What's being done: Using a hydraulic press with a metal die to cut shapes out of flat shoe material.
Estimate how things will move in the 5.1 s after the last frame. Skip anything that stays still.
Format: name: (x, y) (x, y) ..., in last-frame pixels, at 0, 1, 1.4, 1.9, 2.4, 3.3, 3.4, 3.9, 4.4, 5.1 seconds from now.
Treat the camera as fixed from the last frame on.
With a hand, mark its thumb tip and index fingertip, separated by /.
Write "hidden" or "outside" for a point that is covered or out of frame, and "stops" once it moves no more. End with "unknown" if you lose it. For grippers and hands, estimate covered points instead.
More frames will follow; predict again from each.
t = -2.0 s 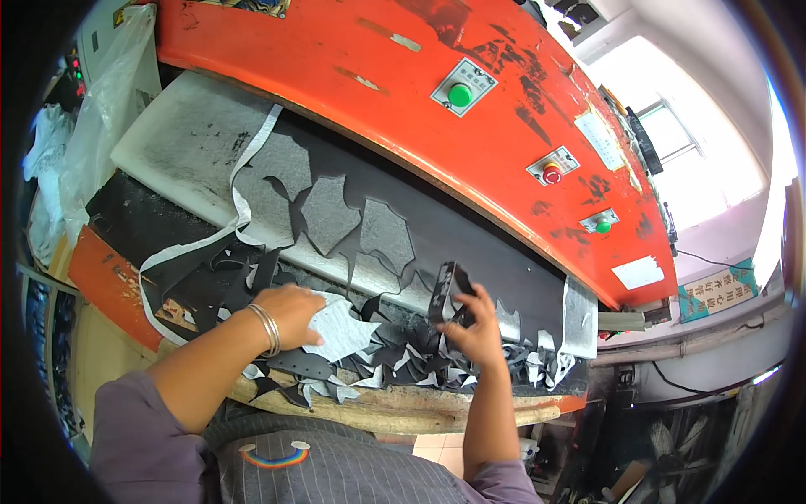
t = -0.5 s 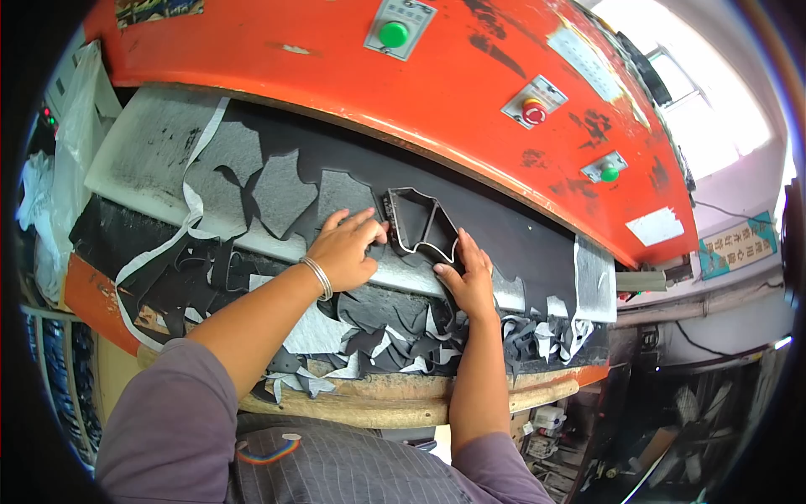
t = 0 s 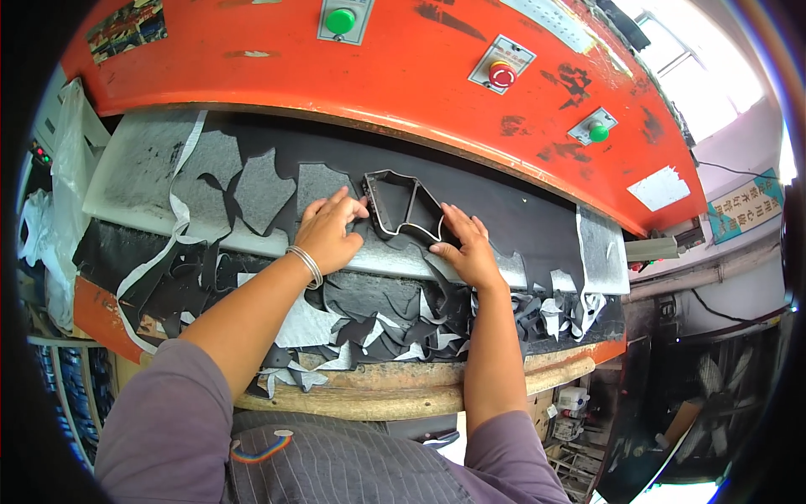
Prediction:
long metal cutting die: (403, 205) (395, 210) (399, 213) (405, 212) (405, 218) (405, 218) (405, 218) (405, 218) (403, 231) (479, 242)
left hand: (347, 237)/(357, 217) (347, 242)/(354, 220) (344, 242)/(351, 221) (347, 240)/(352, 221) (350, 247)/(354, 227) (401, 273)/(372, 290) (422, 353)/(403, 354) (426, 387)/(417, 371) (386, 307)/(374, 271) (379, 314)/(359, 287)
right hand: (431, 250)/(443, 207) (431, 250)/(444, 206) (428, 256)/(449, 204) (431, 252)/(442, 209) (432, 254)/(444, 211) (555, 256)/(572, 235) (475, 349)/(475, 311) (430, 411)/(422, 383) (408, 269)/(414, 215) (474, 275)/(484, 247)

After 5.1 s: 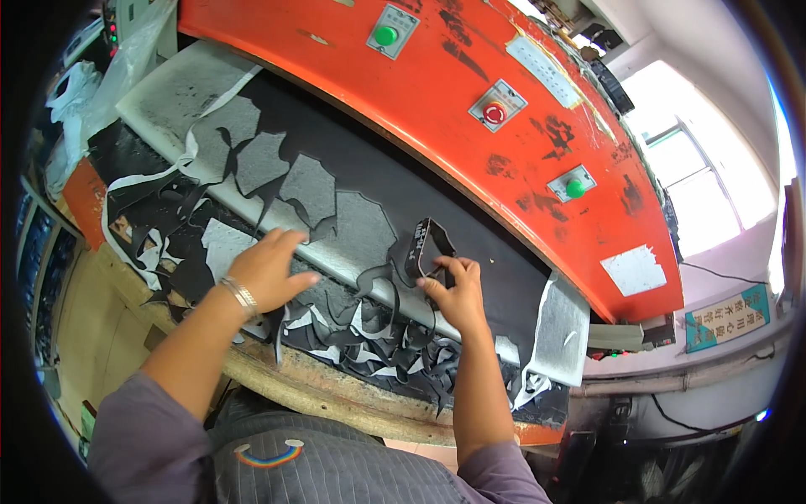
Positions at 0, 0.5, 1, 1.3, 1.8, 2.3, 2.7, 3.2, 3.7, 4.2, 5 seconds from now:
white-backed cut piece: (258, 323) (296, 297) stops
left hand: (312, 280)/(304, 250) (390, 280)/(389, 237) (388, 284)/(393, 253) (392, 295)/(393, 269) (398, 297)/(397, 274) (393, 284)/(394, 265) (397, 288)/(399, 269) (395, 286)/(396, 265) (312, 53)/(302, 71) (392, 416)/(381, 411) (406, 269)/(408, 263)
right hand: (418, 285)/(436, 263) (427, 293)/(471, 264) (428, 295)/(461, 268) (427, 299)/(457, 273) (428, 294)/(456, 268) (434, 293)/(477, 267) (437, 292)/(480, 267) (434, 294)/(476, 268) (634, 238)/(669, 242) (382, 443)/(391, 419) (425, 281)/(447, 247)

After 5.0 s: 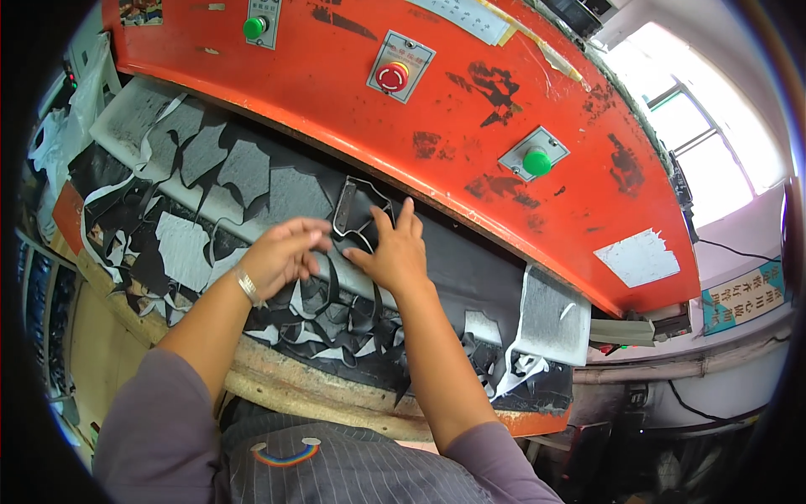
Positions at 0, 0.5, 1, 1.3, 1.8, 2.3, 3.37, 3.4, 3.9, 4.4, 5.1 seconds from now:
long metal cutting die: (361, 214) (354, 299) (420, 238) (421, 244) (422, 243) (424, 244) (424, 244) (424, 244) (424, 244) (461, 286) (509, 291)
black cut piece: hidden (330, 314) (305, 327) (305, 327) (305, 327) (305, 327) (250, 285) (235, 286) (227, 290) stops
left hand: (315, 237)/(325, 232) (338, 256)/(345, 282) (357, 286)/(354, 264) (396, 304)/(393, 278) (399, 306)/(393, 279) (304, 194)/(301, 182) (268, 297)/(256, 272) (246, 290)/(235, 264) (375, 224)/(368, 214) (452, 271)/(442, 255) (436, 330)/(425, 323)
right hand: (353, 252)/(378, 214) (360, 336)/(366, 298) (416, 273)/(433, 239) (424, 283)/(457, 252) (427, 280)/(455, 252) (441, 282)/(484, 251) (393, 448)/(400, 424) (394, 448)/(400, 423) (424, 295)/(447, 252) (459, 323)/(465, 298) (501, 314)/(524, 294)

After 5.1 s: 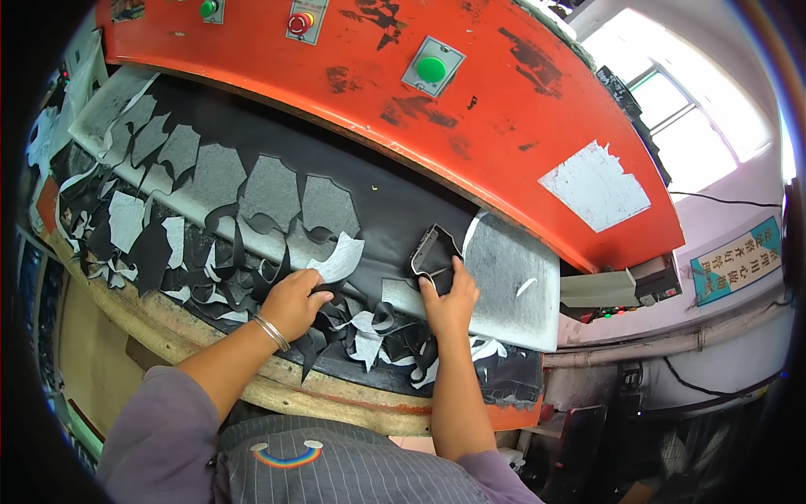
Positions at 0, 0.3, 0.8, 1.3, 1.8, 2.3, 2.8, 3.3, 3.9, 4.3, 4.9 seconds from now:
long metal cutting die: (435, 258) (436, 263) (440, 269) (394, 245) (384, 236) (369, 253) (378, 249) (379, 249) (384, 230) (387, 238) (377, 245)
black cut piece: (335, 261) (311, 249) (227, 274) stops
left hand: (327, 296)/(316, 288) (296, 275)/(283, 269) (208, 247)/(194, 219) (345, 250)/(348, 208) (342, 249)/(348, 204) (331, 262)/(331, 212) (322, 284)/(325, 245) (332, 304)/(325, 255) (331, 303)/(330, 264) (326, 274)/(331, 252) (326, 261)/(334, 236)
right hand: (423, 285)/(454, 262) (424, 299)/(454, 275) (434, 299)/(449, 297) (403, 286)/(421, 249) (400, 226)/(404, 194) (396, 236)/(398, 233) (404, 245)/(416, 237) (388, 283)/(417, 237) (368, 273)/(397, 262) (391, 281)/(406, 251) (391, 277)/(403, 257)

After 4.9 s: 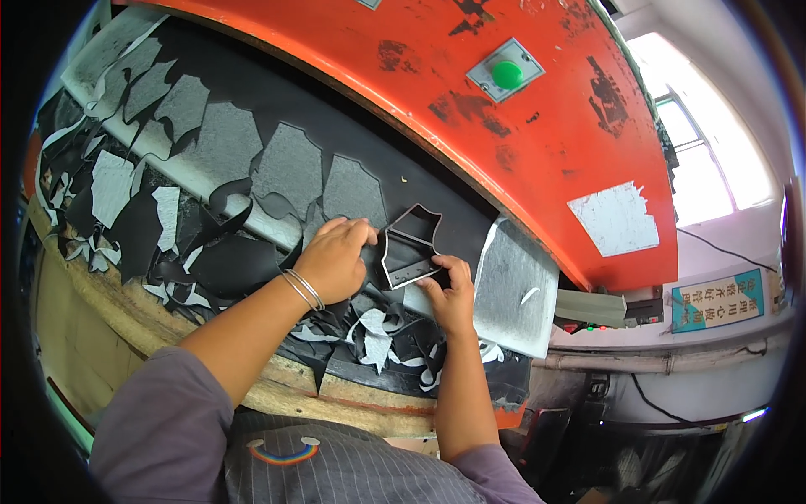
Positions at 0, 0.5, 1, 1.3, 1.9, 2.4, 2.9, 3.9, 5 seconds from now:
long metal cutting die: (411, 247) (417, 244) (422, 245) (425, 236) (426, 237) (409, 253) (416, 247) (453, 396) (453, 396)
left hand: (354, 260)/(367, 233) (360, 257)/(369, 241) (362, 264)/(371, 249) (368, 255)/(378, 239) (372, 256)/(381, 237) (364, 265)/(369, 236) (364, 266)/(376, 234) (354, 286)/(362, 252) (274, 288)/(273, 246)
right hand: (419, 281)/(435, 261) (423, 277)/(441, 254) (426, 279)/(444, 254) (427, 275)/(452, 243) (450, 265)/(471, 240) (402, 244)/(399, 217) (414, 291)/(430, 263) (582, 362)/(600, 338) (656, 145)/(661, 155)

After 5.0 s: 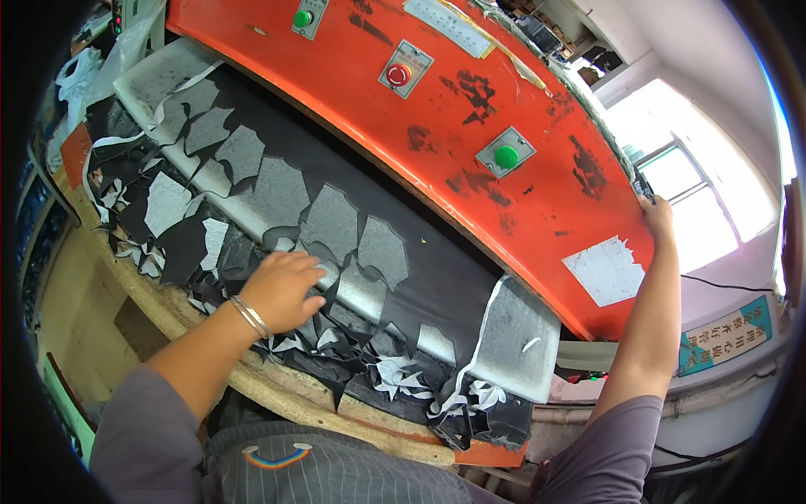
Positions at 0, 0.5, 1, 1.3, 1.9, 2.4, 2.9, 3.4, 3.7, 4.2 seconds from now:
short metal cutting die: (644, 186) (625, 219) (430, 282) (430, 288) (430, 290) (430, 290) (420, 286) (431, 288) stops
left hand: (319, 303)/(321, 272) (381, 313)/(388, 298) (386, 300)/(397, 263) (384, 288)/(398, 247) (386, 282)/(408, 248) (388, 278)/(408, 249) (382, 271)/(398, 235) stops
right hand: (638, 195)/(644, 204) (605, 238)/(612, 239) (405, 291)/(424, 290) (434, 320)/(462, 279) (427, 322)/(443, 305) (439, 317)/(452, 300) (431, 270)/(425, 265) (451, 289)/(450, 294) (438, 312)/(458, 288) (428, 320)/(442, 301)

